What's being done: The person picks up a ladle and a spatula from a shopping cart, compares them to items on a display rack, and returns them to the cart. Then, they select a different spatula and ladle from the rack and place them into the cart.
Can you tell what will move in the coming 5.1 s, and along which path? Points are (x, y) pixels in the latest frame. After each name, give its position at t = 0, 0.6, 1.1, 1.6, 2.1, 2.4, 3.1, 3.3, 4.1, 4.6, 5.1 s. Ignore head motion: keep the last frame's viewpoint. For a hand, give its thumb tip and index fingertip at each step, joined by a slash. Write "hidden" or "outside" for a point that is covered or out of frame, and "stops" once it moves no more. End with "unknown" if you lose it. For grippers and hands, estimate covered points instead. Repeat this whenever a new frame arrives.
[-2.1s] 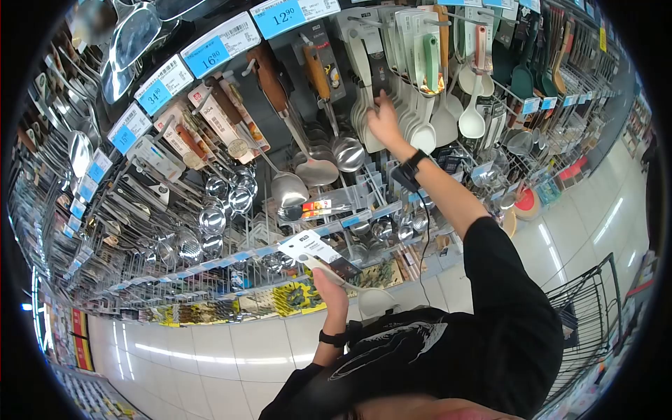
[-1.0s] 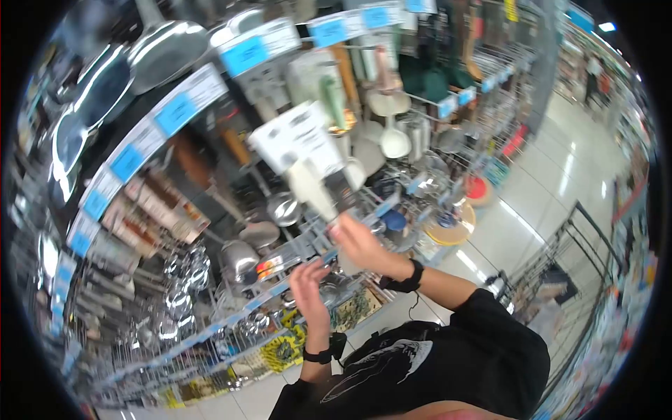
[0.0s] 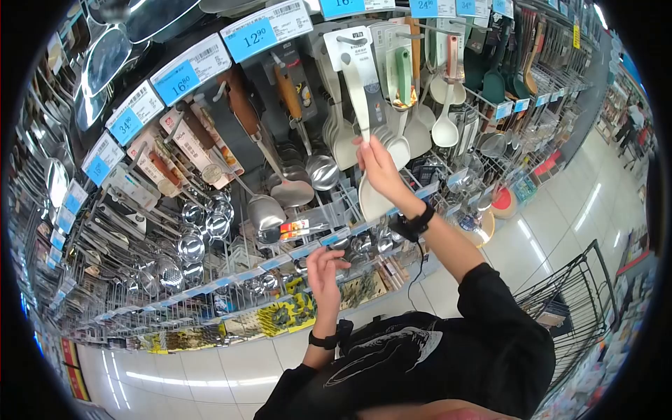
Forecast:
cream spatula with white label card: (364, 126) (341, 111) stops
gray spatula with wooden handle and blue card: hidden hidden hidden (506, 388) (506, 388) (507, 385) (510, 384) (514, 381) (405, 402) (348, 376) (347, 363)
gray spoon-spatula with wooden handle and blue card: hidden hidden hidden (506, 388) (506, 388) (507, 385) (510, 384) (514, 381) (403, 403) (339, 382) (334, 380)
left hand: (330, 262)/(324, 249) (306, 279)/(298, 265) (280, 313)/(275, 301) (360, 344)/(367, 345) (454, 389)/(462, 385) (478, 407)/(484, 400) (478, 410)/(484, 402) (473, 412)/(480, 403) (396, 419)/(397, 402) (341, 408)/(335, 401) (342, 409)/(340, 401)
right hand: (363, 144)/(356, 147) (338, 115)/(339, 117) (356, 166)/(372, 146) (445, 370)/(445, 364) (497, 405)/(499, 404) (494, 403)/(497, 406) (498, 399)/(497, 397) (499, 405)/(502, 402) outside outside (341, 410)/(333, 402)

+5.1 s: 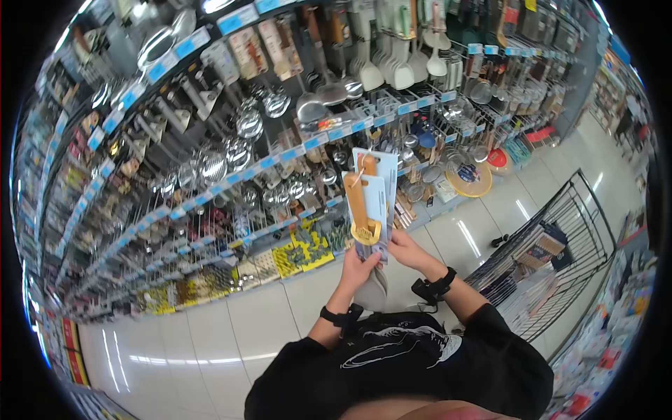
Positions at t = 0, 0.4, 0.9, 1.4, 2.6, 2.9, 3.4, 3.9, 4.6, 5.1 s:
gray spatula with wooden handle and blue card: (378, 215) (401, 199) (438, 117) (448, 96) (439, 46) (439, 41) (439, 36) (441, 34) (444, 26) (440, 25)
gray spoon-spatula with wooden handle and blue card: (365, 241) (375, 230) (363, 173) (388, 126) (417, 139) (420, 131) (433, 130) (438, 130) (440, 127) (441, 119)
left hand: (378, 252)/(375, 245) (389, 235)/(384, 223) (382, 166)/(376, 166) (407, 120)/(400, 119) (431, 129)/(421, 118) (434, 122)/(422, 109) (443, 120)/(430, 101) (449, 116)/(435, 97) (448, 115)/(435, 97) (449, 108)/(436, 98)
right hand: (379, 244)/(371, 237) (397, 220)/(394, 209) (442, 126)/(441, 123) (449, 102)/(446, 97) (435, 55)/(434, 54) (436, 52)/(432, 50) (439, 47)/(433, 45) (440, 45)/(433, 43) (437, 12)/outside (432, 10)/outside

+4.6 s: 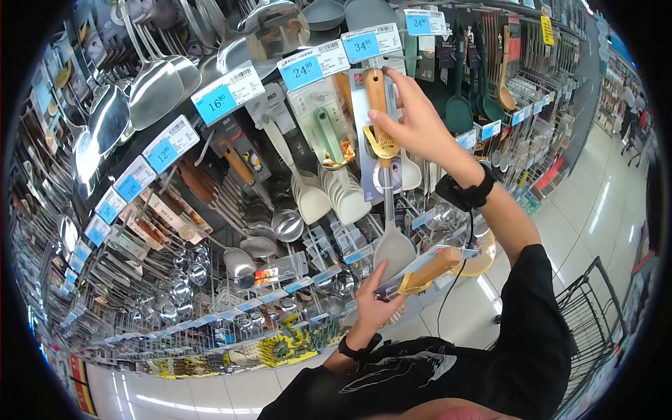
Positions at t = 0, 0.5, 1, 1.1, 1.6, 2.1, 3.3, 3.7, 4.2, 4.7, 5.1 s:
gray spatula with wooden handle and blue card: (385, 163) (378, 155) (364, 147) (357, 144) (361, 143) (356, 130) stops
gray spoon-spatula with wooden handle and blue card: (399, 287) (406, 265) (392, 278) (386, 281) (375, 290) (361, 275) (393, 159) (388, 156) (386, 168) stops
left hand: (403, 289)/(385, 262) (409, 273)/(393, 251) (392, 286)/(380, 270) (385, 287)/(375, 273) (378, 295)/(367, 281) (368, 281)/(356, 267) (393, 228)/(382, 201) (401, 236)/(393, 209) (393, 243)/(389, 217) stops
right hand: (376, 116)/(389, 71) (370, 107)/(379, 71) (347, 94)/(358, 62) (344, 93)/(356, 63) (343, 95)/(348, 65) (384, 158)/(379, 137) (379, 146)/(394, 106) (376, 148)/(391, 104) (376, 121)/(392, 84) (375, 110)/(388, 79) (376, 107)/(388, 77)

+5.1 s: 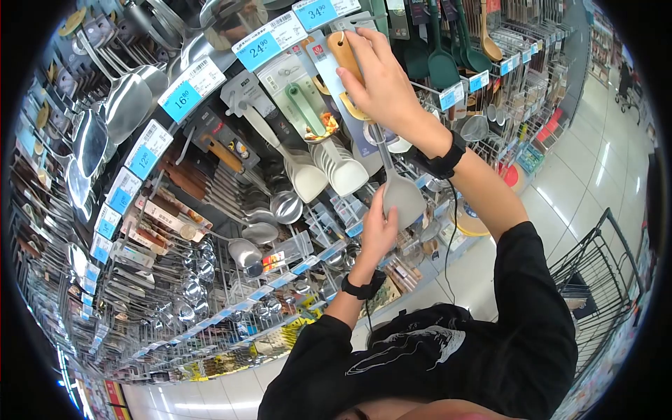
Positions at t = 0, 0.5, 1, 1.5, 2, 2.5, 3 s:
gray spoon-spatula with wooden handle and blue card: (377, 134) (378, 135) (364, 117) (350, 109) stops
left hand: (394, 207)/(386, 184) (398, 207)/(390, 185) (393, 205)/(372, 180) (378, 224)/(369, 206) (374, 252)/(381, 251) (387, 332)/(384, 339) (437, 369)/(439, 372)
right hand: (344, 71)/(351, 38) (344, 69)/(352, 38) (332, 67)/(335, 37) (314, 65)/(319, 39) (353, 126)/(357, 94) (437, 331)/(443, 320) (506, 407)/(509, 401)

